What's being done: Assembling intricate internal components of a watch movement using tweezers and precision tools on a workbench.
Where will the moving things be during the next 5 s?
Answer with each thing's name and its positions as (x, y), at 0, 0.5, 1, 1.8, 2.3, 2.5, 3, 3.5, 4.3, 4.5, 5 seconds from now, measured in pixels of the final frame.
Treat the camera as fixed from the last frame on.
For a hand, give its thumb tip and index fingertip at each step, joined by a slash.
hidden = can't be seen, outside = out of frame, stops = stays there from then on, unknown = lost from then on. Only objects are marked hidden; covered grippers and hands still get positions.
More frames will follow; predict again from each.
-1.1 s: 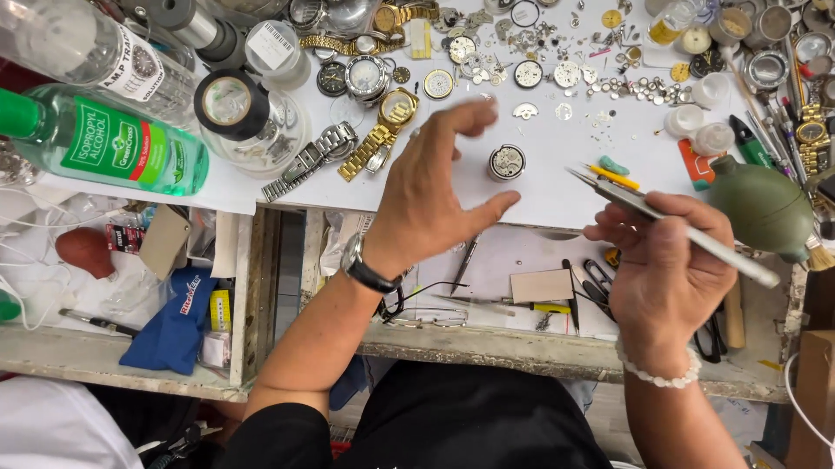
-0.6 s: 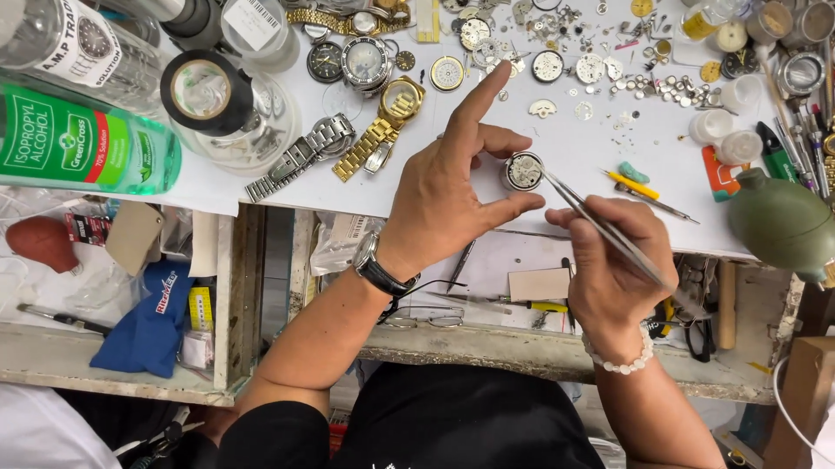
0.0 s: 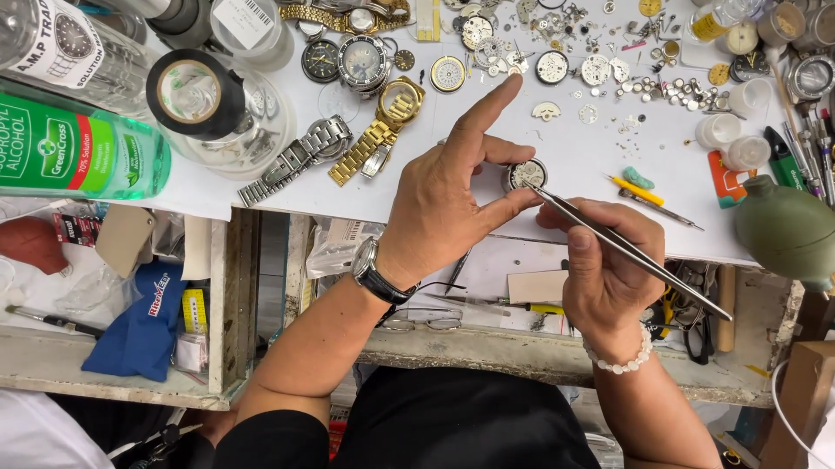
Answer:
left hand: (537, 202)/(508, 89) (536, 201)/(513, 94) (539, 202)/(517, 97) (539, 203)/(520, 98) (537, 205)/(519, 99) (537, 207)/(519, 100) (538, 205)/(522, 102) stops

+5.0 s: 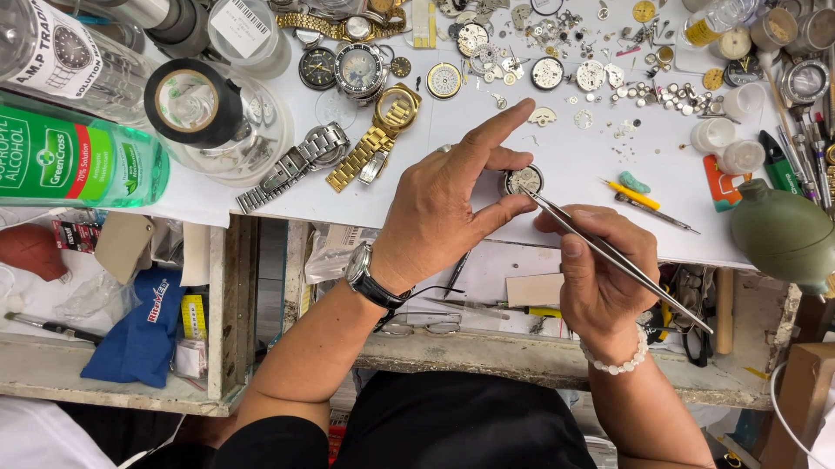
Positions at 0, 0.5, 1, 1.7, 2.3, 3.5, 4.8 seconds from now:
metal tweezers: (617, 261) (617, 261) (617, 261) (616, 264) (612, 267) (729, 288) (675, 251)
right hand: (575, 241)/(584, 222) (573, 240)/(581, 220) (574, 241)/(582, 221) (571, 240)/(581, 222) (569, 240)/(579, 221) (701, 266)/(685, 241) (658, 230)/(679, 217)

